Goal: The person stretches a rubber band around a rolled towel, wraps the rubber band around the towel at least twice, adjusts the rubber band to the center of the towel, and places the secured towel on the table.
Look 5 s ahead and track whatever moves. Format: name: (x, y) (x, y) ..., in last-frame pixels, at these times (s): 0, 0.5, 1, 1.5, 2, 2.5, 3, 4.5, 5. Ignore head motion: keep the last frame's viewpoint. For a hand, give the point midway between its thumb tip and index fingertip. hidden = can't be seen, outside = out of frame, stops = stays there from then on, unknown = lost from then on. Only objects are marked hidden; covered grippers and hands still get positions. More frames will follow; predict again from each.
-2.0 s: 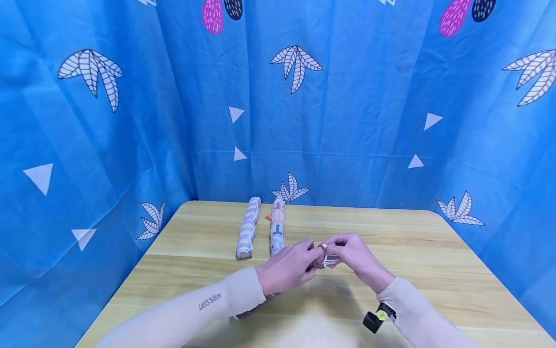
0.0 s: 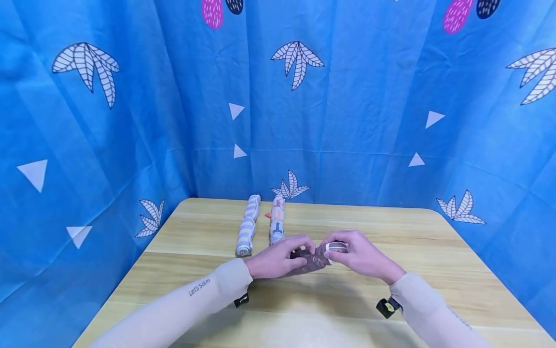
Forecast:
left hand: (309, 258) (317, 259) (313, 262) (308, 268) (312, 262) (318, 258) (315, 266) (320, 258) (315, 261)

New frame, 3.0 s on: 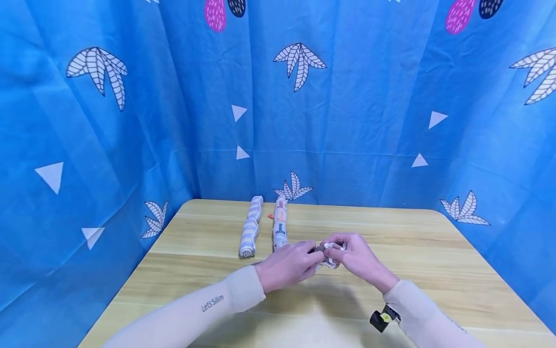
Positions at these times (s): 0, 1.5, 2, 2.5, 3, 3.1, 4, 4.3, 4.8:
right hand: (320, 252) (324, 246) (322, 248) (324, 246) (321, 250) (321, 250) (322, 248) (323, 249) (329, 244)

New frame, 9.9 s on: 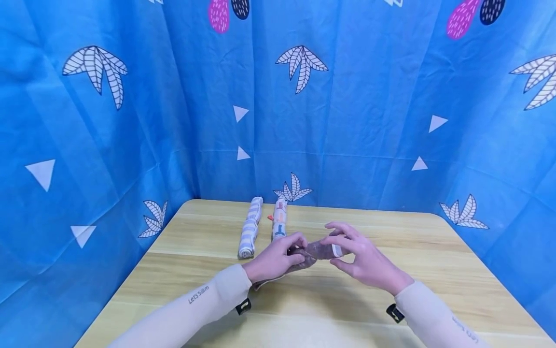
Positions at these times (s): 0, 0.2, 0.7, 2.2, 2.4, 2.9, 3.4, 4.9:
right hand: (324, 255) (325, 257) (328, 251) (330, 247) (330, 253) (331, 252) stops

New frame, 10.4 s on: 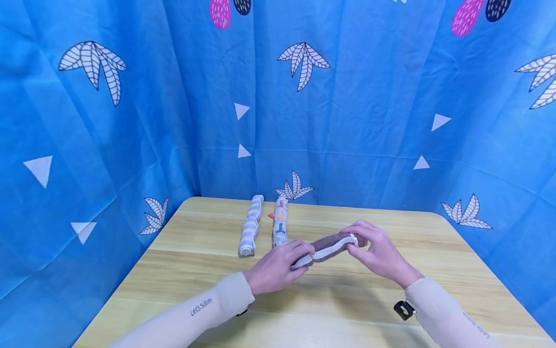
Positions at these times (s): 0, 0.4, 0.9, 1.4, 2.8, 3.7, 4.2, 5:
rolled brown towel with white trim: (312, 255) (311, 257) (308, 260) (307, 260) (315, 264) (315, 249) (311, 234) (308, 230)
thin rubber band: (313, 255) (311, 257) (308, 260) (307, 260) (315, 264) (315, 248) (312, 233) (310, 227)
left hand: (309, 263) (304, 269) (304, 266) (304, 261) (300, 274) (315, 246) (309, 228) (301, 217)
right hand: (342, 240) (340, 241) (342, 240) (338, 247) (346, 244) (342, 222) (347, 225) (345, 232)

